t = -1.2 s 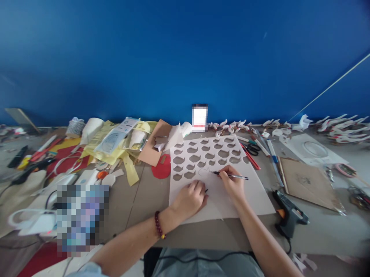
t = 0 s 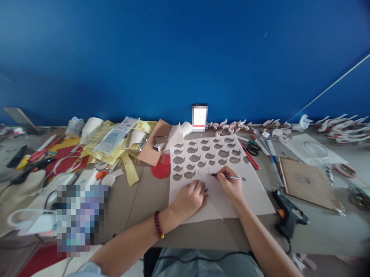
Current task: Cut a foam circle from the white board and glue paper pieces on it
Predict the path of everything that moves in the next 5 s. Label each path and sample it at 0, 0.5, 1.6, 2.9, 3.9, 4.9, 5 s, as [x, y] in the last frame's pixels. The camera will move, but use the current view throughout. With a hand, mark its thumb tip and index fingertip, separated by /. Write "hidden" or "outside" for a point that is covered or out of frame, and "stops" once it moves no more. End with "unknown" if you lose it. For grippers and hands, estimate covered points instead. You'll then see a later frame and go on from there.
black and clear pen: [228, 177] [228, 177] [227, 177] [224, 177] [235, 173] [259, 200] [260, 224]
pen cap: [206, 191] [206, 190] [206, 190] [206, 190] [206, 190] [189, 203] [181, 211]
left hand: [206, 196]/[206, 188] [207, 196]/[206, 188] [206, 196]/[205, 187] [206, 196]/[205, 187] [206, 196]/[206, 187] [190, 203]/[194, 191] [185, 208]/[187, 192]
right hand: [219, 174]/[219, 178] [219, 175]/[219, 179] [218, 175]/[218, 179] [215, 175]/[213, 177] [227, 168]/[225, 168] [229, 184]/[228, 176] [230, 203]/[226, 197]

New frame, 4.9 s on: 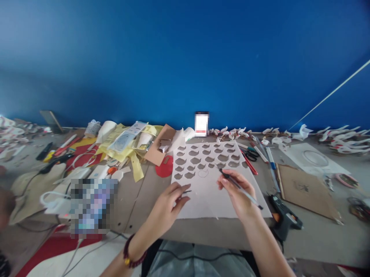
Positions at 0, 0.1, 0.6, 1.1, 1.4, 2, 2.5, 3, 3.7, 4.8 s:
black and clear pen: [239, 187] [238, 205] [240, 245] [236, 256] [236, 265] [302, 186] [300, 190] stops
pen cap: [186, 192] [178, 197] [194, 215] [206, 243] [209, 252] [289, 176] [285, 178] [283, 176] stops
black hot glue gun: [283, 216] [283, 216] [283, 216] [283, 216] [283, 216] [283, 216] [283, 216] [287, 219] [211, 214] [149, 192]
left hand: [187, 196]/[191, 187] [183, 200]/[185, 187] [194, 216]/[191, 212] [209, 239]/[207, 237] [214, 250]/[212, 250] outside outside outside [218, 261]/[206, 223] [149, 222]/[133, 213]
right hand: [222, 181]/[223, 175] [222, 197]/[220, 193] [237, 219]/[221, 221] [231, 224]/[211, 227] [230, 233]/[214, 234] [295, 182]/[291, 179] [288, 181]/[288, 180] [281, 218]/[289, 217] [217, 208]/[219, 205] [254, 166]/[250, 165]

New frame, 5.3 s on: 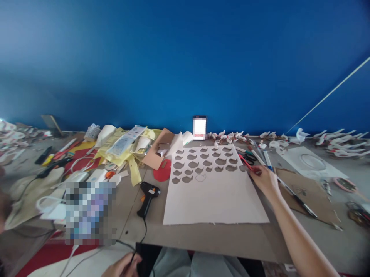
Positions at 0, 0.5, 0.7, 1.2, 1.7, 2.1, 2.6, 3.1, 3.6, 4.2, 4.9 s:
red craft knife: [249, 164] [263, 158] [242, 170] [208, 177] [210, 178] [222, 177] [242, 165] [227, 165] [223, 175] [223, 177] [222, 178]
right hand: [250, 169]/[250, 169] [264, 162]/[265, 160] [249, 167]/[245, 167] [206, 191]/[200, 185] [213, 186]/[205, 187] [227, 184]/[222, 194] [245, 172]/[243, 157] [225, 159]/[219, 160] [214, 174]/[210, 172] [214, 176]/[210, 175] [214, 177]/[209, 175]

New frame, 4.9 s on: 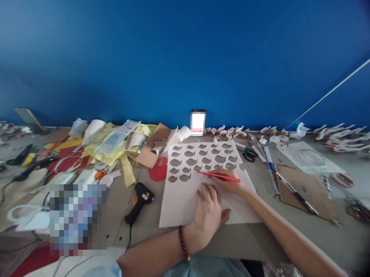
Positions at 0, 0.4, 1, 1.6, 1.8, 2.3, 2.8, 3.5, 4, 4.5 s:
red craft knife: [221, 176] [220, 174] [218, 172] [219, 172] [221, 172] [221, 173] [222, 173] [230, 162] [217, 155] [215, 153]
right hand: [213, 176]/[207, 174] [213, 175]/[206, 172] [210, 174]/[203, 172] [213, 175]/[205, 173] [214, 176]/[205, 173] [214, 176]/[207, 174] [215, 177]/[208, 175] [218, 165]/[212, 160] [210, 149]/[213, 158] [204, 151]/[211, 160]

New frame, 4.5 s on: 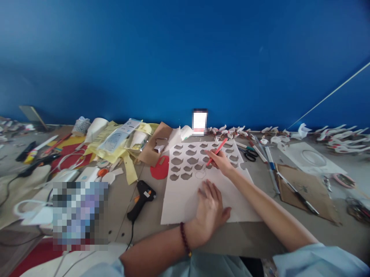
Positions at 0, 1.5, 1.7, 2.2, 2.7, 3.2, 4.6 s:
red craft knife: [217, 152] [215, 155] [215, 154] [216, 154] [217, 154] [226, 151] [229, 190]
left hand: [228, 207]/[214, 185] [228, 207]/[214, 184] [228, 207]/[214, 184] [227, 207]/[214, 185] [227, 208]/[214, 185] [227, 210]/[213, 184] [225, 225]/[216, 198]
right hand: [206, 150]/[212, 159] [206, 158]/[211, 163] [206, 158]/[211, 163] [207, 157]/[212, 163] [209, 155]/[213, 161] [216, 147]/[218, 155] [223, 184]/[215, 177]

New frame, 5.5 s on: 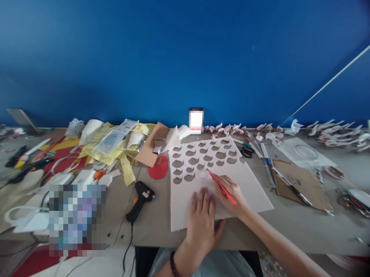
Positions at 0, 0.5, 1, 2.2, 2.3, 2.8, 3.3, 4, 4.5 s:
red craft knife: [223, 188] [221, 183] [221, 187] [229, 193] [232, 195] [239, 182] [240, 179] [240, 199] [237, 202]
white foam board with cutouts: [213, 176] [213, 176] [213, 176] [218, 179] [220, 180] [221, 184] stops
left hand: [224, 220]/[214, 196] [221, 218]/[214, 196] [220, 216]/[213, 195] [212, 228]/[210, 200] [207, 229]/[207, 202] [217, 228]/[220, 210] [227, 222]/[225, 196] stops
right hand: [217, 184]/[209, 174] [215, 179]/[208, 173] [215, 183]/[208, 175] [221, 188]/[214, 180] [224, 190]/[217, 181] [229, 181]/[220, 178] [228, 178]/[223, 177] [232, 193]/[227, 183] [231, 196]/[223, 184]

